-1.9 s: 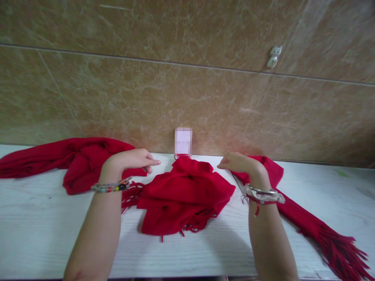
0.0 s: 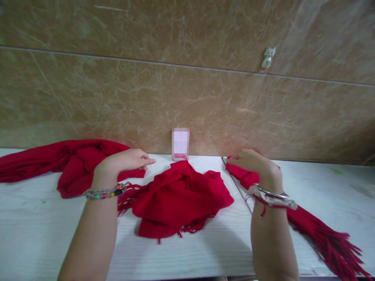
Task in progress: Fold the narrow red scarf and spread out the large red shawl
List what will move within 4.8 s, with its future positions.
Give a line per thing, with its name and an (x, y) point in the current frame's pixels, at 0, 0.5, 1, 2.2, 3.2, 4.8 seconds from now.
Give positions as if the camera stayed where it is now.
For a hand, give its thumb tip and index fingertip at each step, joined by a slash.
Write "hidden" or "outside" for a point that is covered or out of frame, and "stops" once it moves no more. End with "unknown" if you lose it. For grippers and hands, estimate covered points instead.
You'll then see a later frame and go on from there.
large red fringed shawl: (180, 200) (179, 199) (180, 197) (182, 198) (181, 185) (181, 181)
left hand: (155, 166)/(146, 172) (170, 172)/(168, 174) (162, 159)/(162, 163) (152, 162)/(143, 168) (148, 142)/(150, 143) (116, 131)/(119, 135)
right hand: (227, 162)/(229, 167) (199, 174)/(202, 179) (205, 173)/(204, 177) (219, 160)/(222, 165) (224, 137)/(223, 142) (238, 135)/(238, 141)

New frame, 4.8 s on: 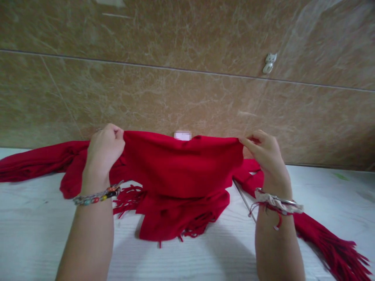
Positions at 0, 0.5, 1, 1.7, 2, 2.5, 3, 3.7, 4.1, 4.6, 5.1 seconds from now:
large red fringed shawl: (183, 184) (184, 200) (185, 199) (184, 203) (186, 195) (189, 184) (189, 183) (188, 186) (188, 186) (188, 184) (186, 192)
left hand: (120, 134)/(123, 137) (161, 162)/(158, 166) (167, 164)/(170, 164) (150, 208)/(158, 183) (168, 206)/(174, 181) (168, 178)/(174, 178) (173, 167)/(176, 163) (160, 180)/(161, 180) (170, 168)/(171, 164) (156, 158)/(157, 158) (163, 163)/(162, 168)
right hand: (239, 140)/(240, 145) (217, 168)/(217, 169) (218, 171)/(218, 172) (210, 186)/(207, 185) (199, 195)/(198, 171) (208, 178)/(206, 167) (210, 174)/(204, 170) (221, 179)/(219, 180) (211, 175)/(208, 172) (224, 170)/(223, 175) (207, 176)/(204, 176)

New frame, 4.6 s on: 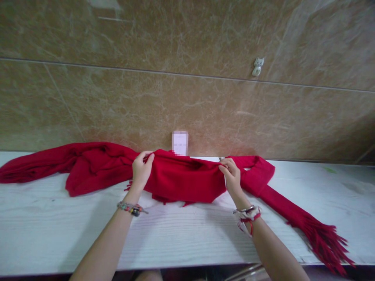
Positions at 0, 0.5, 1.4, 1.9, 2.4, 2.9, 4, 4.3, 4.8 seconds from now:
large red fringed shawl: (185, 178) (184, 186) (185, 188) (187, 188) (185, 190) (188, 190) stops
left hand: (155, 156)/(156, 156) (162, 161)/(161, 165) (166, 165)/(167, 168) (158, 160)/(159, 163) (153, 164)/(149, 170) (171, 166)/(169, 168) (152, 156)/(154, 165) (164, 164)/(164, 164) (161, 161)/(162, 164)
right hand: (218, 165)/(218, 170) (202, 172)/(200, 171) (200, 175)/(198, 173) (214, 167)/(213, 170) (224, 173)/(228, 179) (205, 171)/(205, 173) (216, 167)/(220, 174) (210, 168)/(211, 165) (215, 166)/(213, 168)

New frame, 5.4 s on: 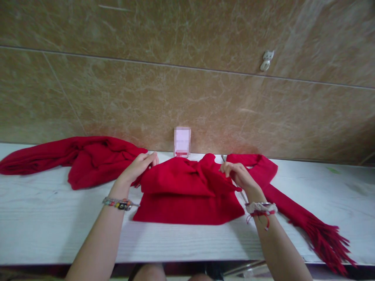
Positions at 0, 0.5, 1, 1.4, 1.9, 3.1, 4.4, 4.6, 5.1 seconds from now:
left hand: (158, 154)/(152, 168) (172, 166)/(168, 171) (153, 149)/(152, 152) (162, 156)/(155, 171) (169, 169)/(168, 173) (169, 168)/(168, 170) (170, 171)/(169, 173) (163, 162)/(162, 165) (154, 151)/(153, 161)
right hand: (227, 165)/(227, 177) (205, 175)/(205, 177) (223, 163)/(223, 166) (220, 172)/(223, 179) (207, 172)/(209, 176) (213, 171)/(212, 172) (207, 171)/(206, 175) (217, 162)/(217, 167) (233, 156)/(233, 166)

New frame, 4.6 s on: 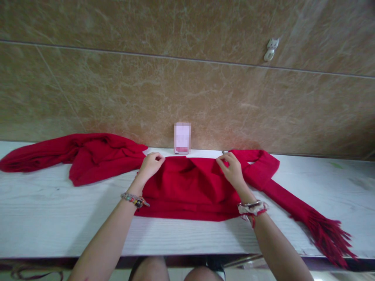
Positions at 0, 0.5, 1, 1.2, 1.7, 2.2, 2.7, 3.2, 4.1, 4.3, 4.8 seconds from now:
left hand: (163, 158)/(162, 161) (153, 148)/(153, 158) (171, 168)/(172, 162) (169, 167)/(172, 167) (174, 172)/(178, 167) (172, 164)/(173, 165) (170, 161)/(170, 161) (163, 164)/(165, 162) (172, 167)/(174, 166) (171, 167)/(175, 164) (172, 163)/(174, 166)
right hand: (218, 158)/(218, 163) (234, 152)/(234, 161) (212, 167)/(212, 166) (212, 167)/(211, 168) (222, 177)/(226, 182) (225, 170)/(230, 177) (213, 167)/(213, 167) (211, 172)/(211, 174) (218, 166)/(220, 169) stops

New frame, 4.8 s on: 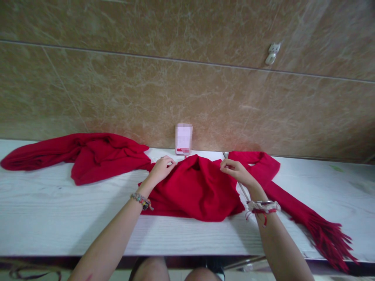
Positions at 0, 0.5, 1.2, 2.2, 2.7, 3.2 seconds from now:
left hand: (173, 164)/(176, 166) (176, 166)/(176, 170) (149, 153)/(146, 158) (175, 168)/(175, 170) (155, 153)/(156, 155) (168, 169)/(164, 162)
right hand: (220, 168)/(223, 172) (220, 169)/(223, 172) (239, 164)/(242, 168) (212, 171)/(209, 173) (245, 153)/(243, 155) (205, 178)/(203, 167)

